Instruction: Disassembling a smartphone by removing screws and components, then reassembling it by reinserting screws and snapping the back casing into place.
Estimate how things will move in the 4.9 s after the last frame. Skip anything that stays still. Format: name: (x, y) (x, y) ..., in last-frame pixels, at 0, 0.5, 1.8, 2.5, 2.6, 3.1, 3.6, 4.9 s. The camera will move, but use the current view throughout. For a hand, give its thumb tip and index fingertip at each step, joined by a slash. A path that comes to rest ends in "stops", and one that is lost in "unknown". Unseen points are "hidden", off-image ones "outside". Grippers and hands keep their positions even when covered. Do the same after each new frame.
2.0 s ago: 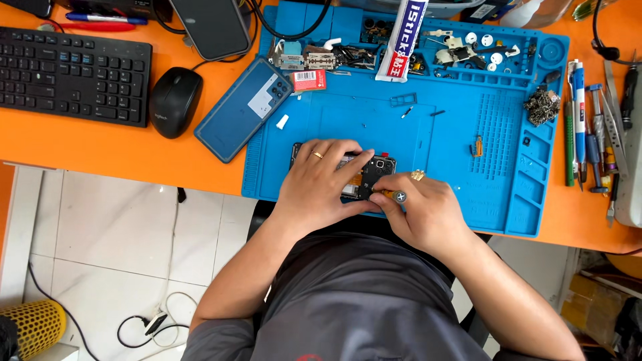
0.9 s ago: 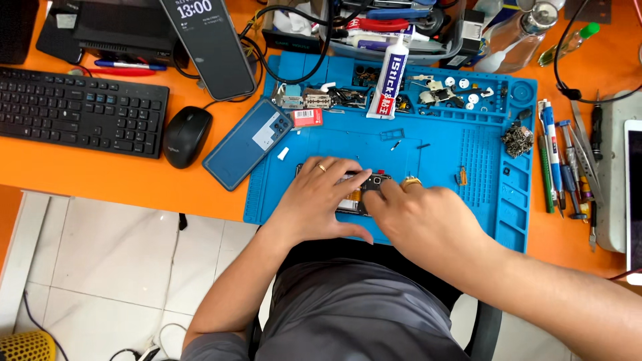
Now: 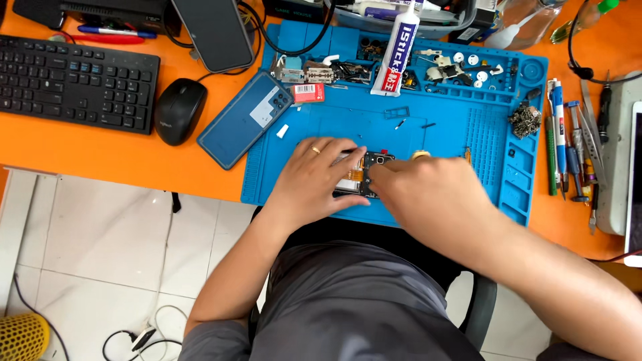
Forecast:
yellow precision screwdriver: hidden (403, 114) (443, 171) (439, 173) (439, 172) (418, 188) (432, 192) hidden
left hand: (357, 202)/(351, 148) (358, 197)/(348, 145) (379, 177)/(381, 169) (379, 178)/(379, 170) (380, 179)/(379, 170) (352, 147)/(360, 141) (360, 157)/(365, 149) (378, 203)/(390, 190)
right hand: (394, 179)/(392, 176) (385, 119)/(386, 116) (433, 170)/(437, 162) (428, 169)/(427, 164) (428, 170)/(430, 163) (423, 181)/(420, 181) (406, 193)/(410, 187) (387, 200)/(426, 209)

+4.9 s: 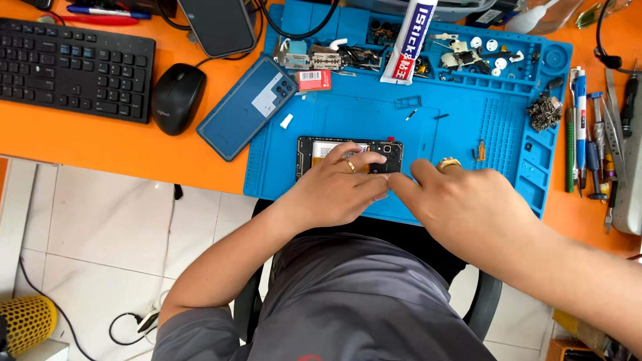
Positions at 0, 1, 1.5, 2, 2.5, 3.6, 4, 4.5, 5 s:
opened black smartphone: (349, 160) (349, 160) (349, 160) (349, 160) (349, 160) (349, 160) (356, 158) (371, 154) (334, 146)
yellow precision screwdriver: hidden (502, 187) (449, 182) (444, 181) (443, 184) (495, 177) (491, 175) (507, 176) (492, 174)
left hand: (391, 193)/(404, 180) (375, 171)/(387, 166) (386, 177)/(388, 175) (390, 180)/(385, 181) (394, 201)/(390, 174) (346, 114)/(350, 108) (369, 175)/(361, 130) (357, 143)/(352, 131) (346, 175)/(324, 136)
right hand: (401, 190)/(442, 201) (469, 169)/(469, 174) (433, 177)/(430, 177) (437, 178)/(434, 176) (431, 177)/(430, 176) (483, 169)/(480, 166) (496, 169)/(489, 168) (519, 169)/(509, 169) (475, 169)/(471, 165)

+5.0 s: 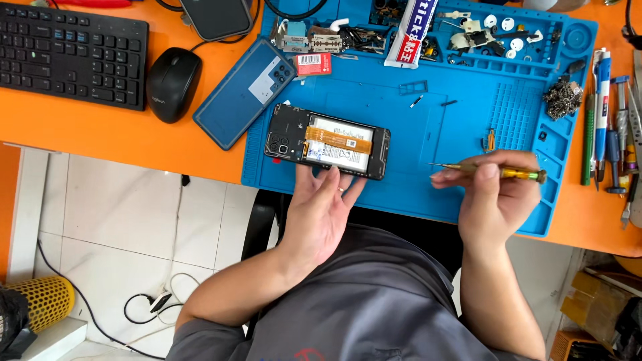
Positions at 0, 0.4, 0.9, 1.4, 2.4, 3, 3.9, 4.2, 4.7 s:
opened black smartphone: (327, 141) (353, 150) stops
yellow precision screwdriver: (491, 171) (456, 161) (459, 159) (456, 166) hidden hidden (418, 149) (433, 136) (462, 112)
left hand: (339, 172)/(318, 131) (340, 188)/(361, 162) (309, 189)/(349, 180) (316, 181)/(347, 182) (389, 168)/(386, 140) (391, 160)/(385, 142) (390, 150)/(391, 138) (395, 149)/(397, 137) (343, 81)/(350, 78)
right hand: (472, 166)/(470, 161) (446, 155)/(446, 151) (441, 154)/(445, 152) (439, 158)/(440, 156) (438, 147)/(433, 145) (439, 154)/(425, 161) (427, 156)/(415, 146) (435, 151)/(420, 148) (430, 110)/(431, 112)

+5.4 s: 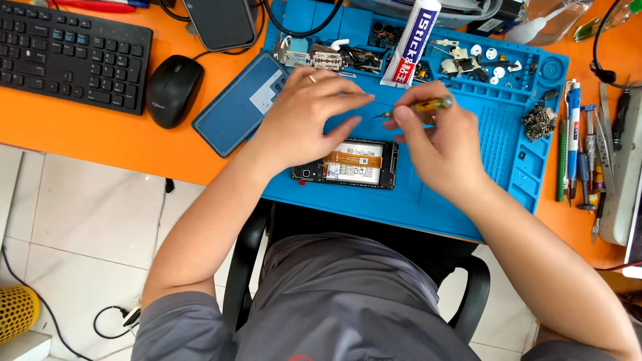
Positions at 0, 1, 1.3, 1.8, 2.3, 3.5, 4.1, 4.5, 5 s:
opened black smartphone: (345, 161) (345, 161) (345, 161) (345, 161) (345, 161) (345, 161) (346, 164) (394, 166) (404, 199)
yellow precision screwdriver: (416, 108) (456, 158) (441, 158) (427, 163) hidden hidden (586, 188) (578, 181) (578, 181)
left hand: (375, 142)/(386, 111) (405, 196)/(398, 148) (391, 211)/(392, 169) (394, 213)/(390, 172) (391, 207)/(387, 172) (390, 210)/(398, 176) (357, 182)/(348, 141) (391, 180)/(389, 165) (394, 214)/(394, 197)
right hand: (421, 111)/(421, 109) (427, 152)/(425, 159) (427, 153)/(427, 150) (411, 165)/(402, 141) (401, 152)/(432, 160) (503, 151)/(497, 145) (534, 164)/(541, 161) (442, 198)/(444, 170) (416, 205)/(421, 194)

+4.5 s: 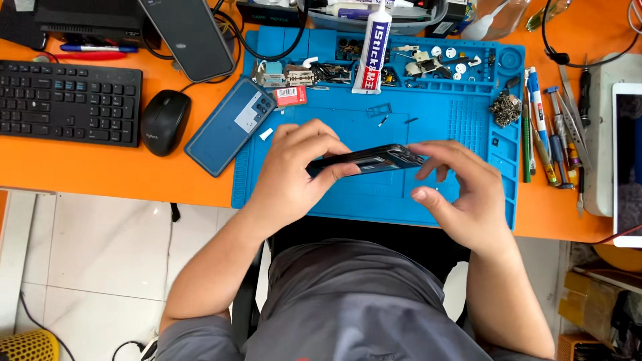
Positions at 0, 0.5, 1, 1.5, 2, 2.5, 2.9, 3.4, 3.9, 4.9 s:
opened black smartphone: (363, 161) (373, 189) (380, 191) (386, 173) (385, 184) (367, 170) (384, 188) (397, 173) (386, 171) (372, 177)
left hand: (364, 176)/(360, 162) (367, 205)/(364, 190) (370, 208)/(357, 152) (353, 184)/(355, 178) (339, 205)/(351, 189) (319, 175)/(344, 140) (359, 202)/(382, 191) (372, 193)/(374, 172) (361, 180)/(365, 175) (348, 187)/(337, 179)
right hand: (411, 185)/(410, 161) (387, 195)/(390, 184) (428, 180)/(426, 169) (409, 197)/(429, 160) (416, 199)/(417, 185) (398, 180)/(400, 166) (397, 204)/(401, 188) (460, 171)/(463, 153) (441, 196)/(445, 177) (430, 205)/(428, 194)

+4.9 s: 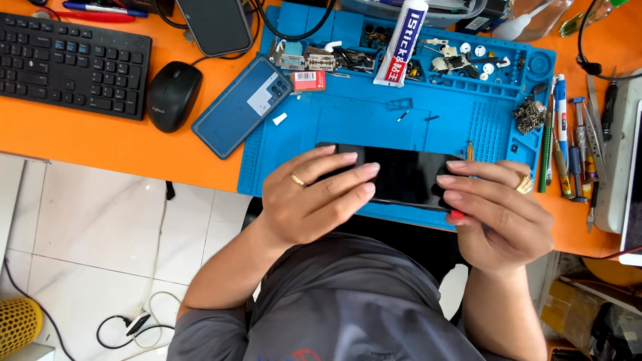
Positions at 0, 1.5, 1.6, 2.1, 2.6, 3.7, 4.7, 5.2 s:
opened black smartphone: (391, 178) (398, 179) (394, 183) (386, 188) (369, 163) (381, 181) (378, 180) (475, 181)
blue phone back cover: (242, 106) (242, 106) (242, 106) (242, 106) (242, 106) (235, 107) (246, 107) (275, 141)
left hand: (367, 186)/(357, 177) (388, 201)/(397, 174) (388, 200)/(397, 174) (377, 221)/(373, 153) (357, 202)/(286, 137) (234, 103)/(218, 93) (233, 123)/(207, 85) (270, 137)/(271, 106)
right hand: (451, 211)/(448, 200) (432, 216)/(422, 179) (414, 205)/(418, 184) (419, 238)/(423, 219) (394, 193)/(394, 157) (439, 138)/(430, 128) (367, 207)/(387, 159) (456, 217)/(494, 173)

